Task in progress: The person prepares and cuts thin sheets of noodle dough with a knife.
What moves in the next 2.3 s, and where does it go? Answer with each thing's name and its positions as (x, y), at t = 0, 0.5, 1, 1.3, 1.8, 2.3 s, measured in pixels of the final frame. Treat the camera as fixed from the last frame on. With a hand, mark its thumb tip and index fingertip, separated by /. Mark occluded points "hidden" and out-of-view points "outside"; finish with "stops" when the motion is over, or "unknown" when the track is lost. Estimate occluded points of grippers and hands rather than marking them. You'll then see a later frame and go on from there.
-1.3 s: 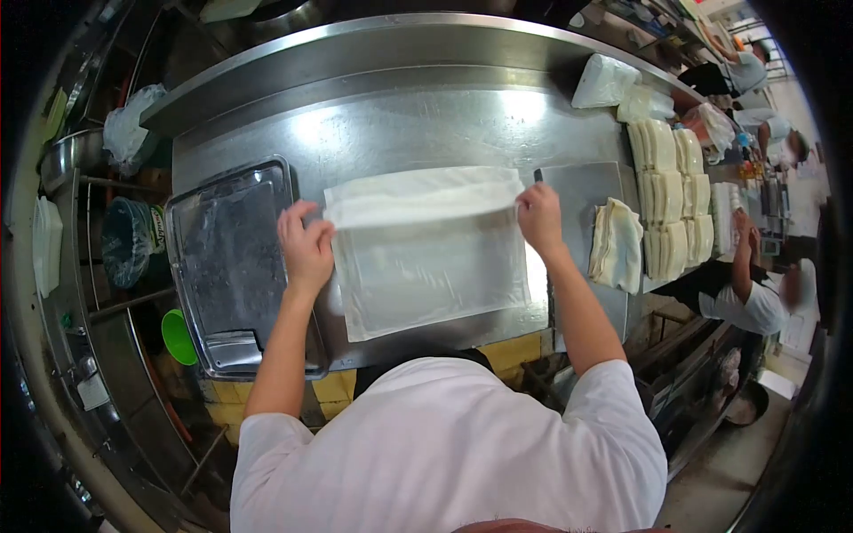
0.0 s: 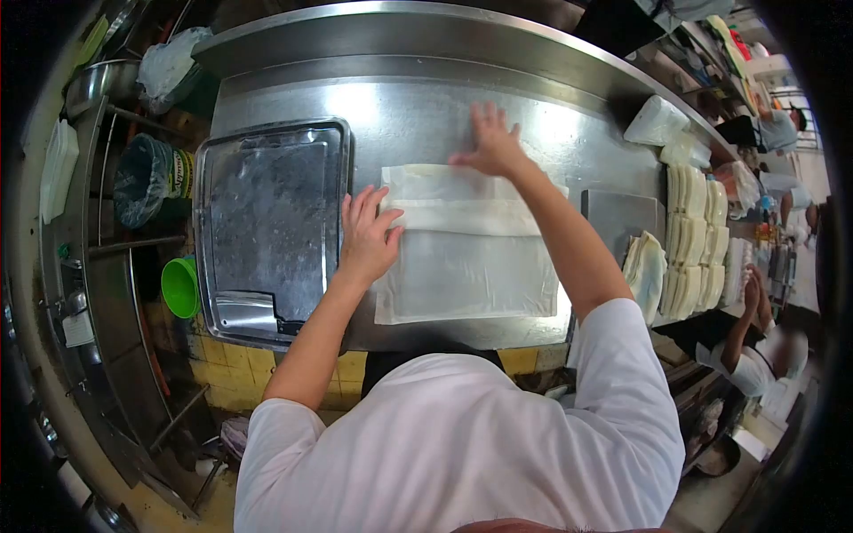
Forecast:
white steaming cloth: (468, 248) (453, 247) (469, 254) (477, 260) (497, 295) (506, 333)
left hand: (399, 229)/(400, 214) (390, 199)/(387, 176) (408, 161)/(394, 132) (409, 217)/(406, 211) (405, 322)/(403, 316) (454, 355)/(461, 344)
right hand: (453, 163)/(476, 104) (419, 138)/(447, 92) (513, 219)/(534, 199) (507, 236)/(523, 206) (558, 311)/(557, 303) (566, 379)/(580, 366)

